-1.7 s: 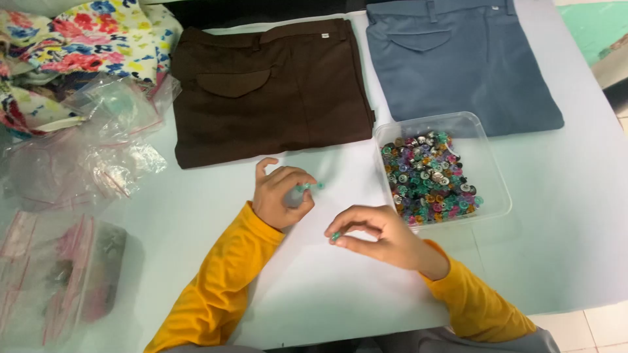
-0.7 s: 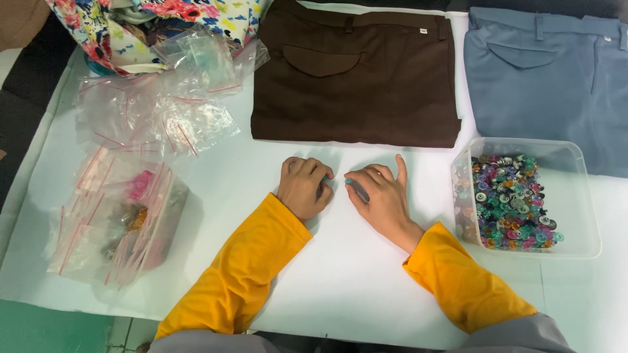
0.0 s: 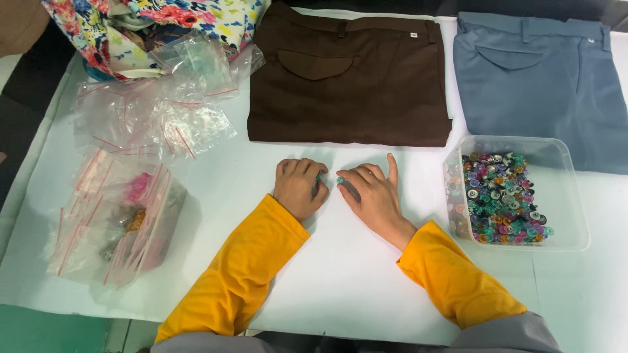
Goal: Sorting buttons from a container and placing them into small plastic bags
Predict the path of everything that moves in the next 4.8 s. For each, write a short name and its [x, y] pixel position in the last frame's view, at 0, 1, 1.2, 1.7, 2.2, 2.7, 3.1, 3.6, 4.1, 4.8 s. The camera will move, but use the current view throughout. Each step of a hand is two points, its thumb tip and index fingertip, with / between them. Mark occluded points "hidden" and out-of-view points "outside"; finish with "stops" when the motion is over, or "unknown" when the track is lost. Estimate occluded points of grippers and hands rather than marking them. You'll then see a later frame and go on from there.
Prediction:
left hand: [321, 184]/[324, 172] [506, 216]/[529, 188] [471, 216]/[489, 174] [487, 186]/[484, 184] [511, 173]/[524, 170] [518, 180]/[534, 156] [539, 186]/[540, 172] [527, 182]/[525, 174] [519, 188]/[524, 181] [420, 214]/[425, 208]
right hand: [340, 185]/[340, 175] [508, 210]/[523, 181] [499, 213]/[511, 170] [520, 205]/[518, 187] [552, 196]/[540, 176] [563, 191]/[540, 175] [555, 189]/[539, 168] [557, 190]/[547, 171] [539, 198]/[539, 184] [493, 224]/[511, 220]

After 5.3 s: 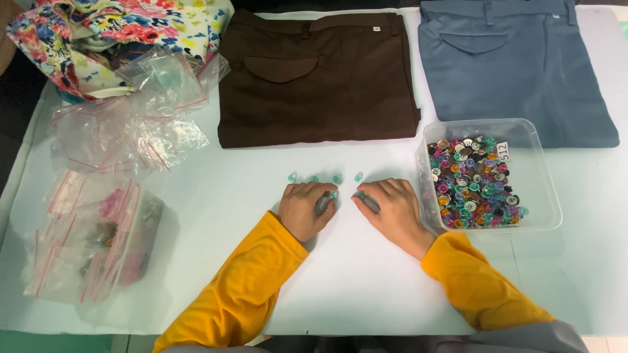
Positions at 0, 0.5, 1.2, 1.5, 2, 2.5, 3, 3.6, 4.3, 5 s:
teal button: hidden hidden hidden hidden hidden hidden hidden [451, 173] [279, 186] [295, 190]
teal button: hidden hidden hidden hidden hidden hidden hidden [492, 155] [399, 175] [319, 192]
left hand: [331, 203]/[335, 191] [333, 200]/[333, 187] [440, 220]/[451, 212] [472, 202]/[471, 176] [461, 179]/[469, 172] [480, 171]/[490, 164] [494, 174]/[501, 163] [458, 177]/[470, 165] [282, 190]/[283, 185] [290, 196]/[294, 177]
right hand: [355, 196]/[360, 189] [353, 193]/[363, 180] [482, 155]/[486, 145] [498, 167]/[486, 159] [479, 186]/[483, 171] [509, 154]/[499, 150] [512, 157]/[497, 148] [506, 161]/[501, 155] [331, 193]/[328, 189] [308, 192]/[310, 186]

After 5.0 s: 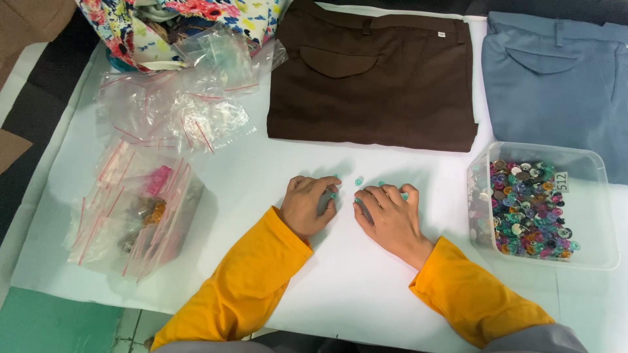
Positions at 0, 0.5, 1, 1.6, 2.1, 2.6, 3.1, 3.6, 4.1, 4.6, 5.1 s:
left hand: [330, 202]/[338, 183] [332, 201]/[338, 182] [334, 202]/[337, 183] [370, 228]/[376, 212] [538, 242]/[520, 228] [504, 224]/[522, 197] [543, 198]/[551, 186] [561, 199]/[564, 187] [547, 195]/[554, 189] [561, 187]/[569, 174] [556, 181]/[560, 169]
right hand: [356, 202]/[358, 196] [377, 201]/[381, 193] [358, 207]/[359, 198] [389, 228]/[391, 219] [546, 254]/[557, 211] [522, 233]/[529, 189] [568, 211]/[571, 177] [607, 208]/[586, 181] [607, 201]/[585, 183] [624, 196]/[595, 176] [568, 203]/[573, 186]

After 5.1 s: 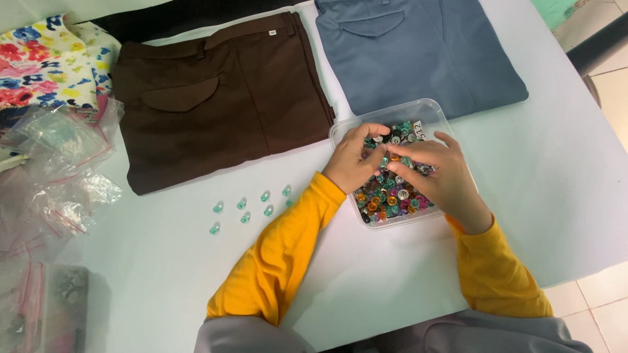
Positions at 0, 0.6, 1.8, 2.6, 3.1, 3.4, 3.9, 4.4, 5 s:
small clear zip bag: hidden hidden hidden hidden hidden hidden [49, 224] [50, 222] [132, 247]
teal button: hidden [398, 150] hidden [201, 211] [195, 212] [197, 210] stops
left hand: [383, 146]/[387, 132] [394, 149]/[394, 141] [240, 204]/[250, 199] [180, 251]/[179, 242] [184, 254]/[170, 235] [113, 262]/[97, 248] [107, 241]/[81, 222] [112, 238]/[86, 225] [163, 280]/[165, 253]
right hand: [388, 167]/[388, 149] [403, 155]/[401, 150] [409, 158]/[389, 146] [180, 225]/[173, 220] [175, 228]/[168, 221] [124, 257]/[109, 245] [72, 248]/[59, 229] [91, 243]/[67, 225] [189, 260]/[184, 239]

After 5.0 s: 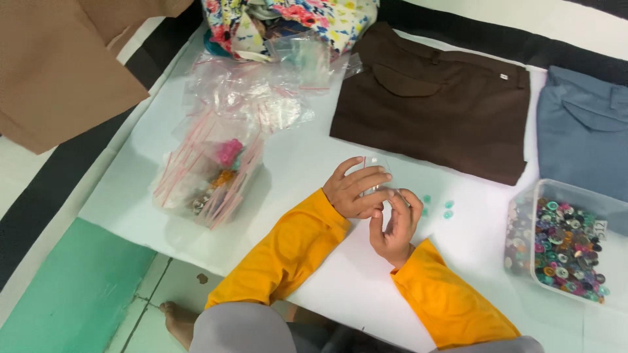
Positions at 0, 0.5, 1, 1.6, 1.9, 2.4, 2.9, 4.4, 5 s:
small clear zip bag: [375, 176] [424, 174] [408, 188] [428, 175] [408, 163] [419, 184] hidden [399, 173] [373, 154]
left hand: [380, 214]/[392, 196] [405, 184]/[414, 170] [392, 178]/[410, 167] [412, 188]/[422, 189] [415, 196]/[432, 183] [413, 199]/[423, 177] [416, 196]/[428, 177] [415, 205]/[423, 175] [388, 167]/[389, 144]
right hand: [378, 212]/[392, 194] [433, 192]/[440, 181] [427, 192]/[442, 181] [436, 192]/[425, 181] [425, 188]/[421, 188] [424, 190]/[418, 191] [426, 191]/[420, 192] [409, 202]/[407, 198] [409, 200]/[408, 192]

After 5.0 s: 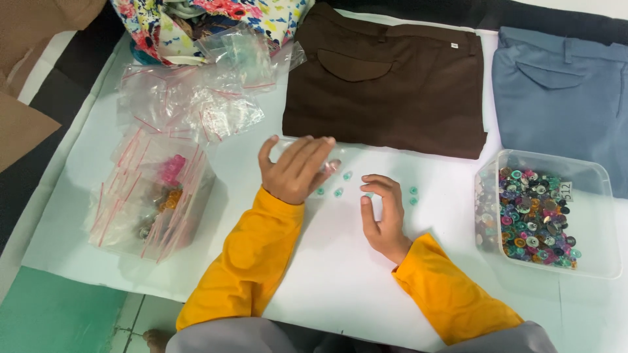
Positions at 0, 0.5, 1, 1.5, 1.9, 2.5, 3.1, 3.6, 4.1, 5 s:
small clear zip bag: [314, 157] [280, 126] [311, 149] [346, 188] [326, 164] [299, 161] [339, 189] [351, 205] [351, 204] [315, 157]
left hand: [334, 167]/[332, 142] [290, 134]/[275, 108] [325, 159]/[321, 130] [363, 202]/[361, 168] [348, 179]/[330, 139] [282, 149]/[323, 134] [329, 167]/[369, 172] [341, 187]/[374, 195] [337, 186]/[376, 193] [294, 141]/[329, 133]
right hand: [366, 197]/[363, 188] [310, 191]/[309, 171] [344, 195]/[343, 191] [362, 192]/[366, 187] [362, 191]/[359, 174] [343, 200]/[334, 193] [395, 172]/[392, 167] [369, 191]/[363, 187] [376, 185]/[363, 180] [375, 197]/[363, 189]

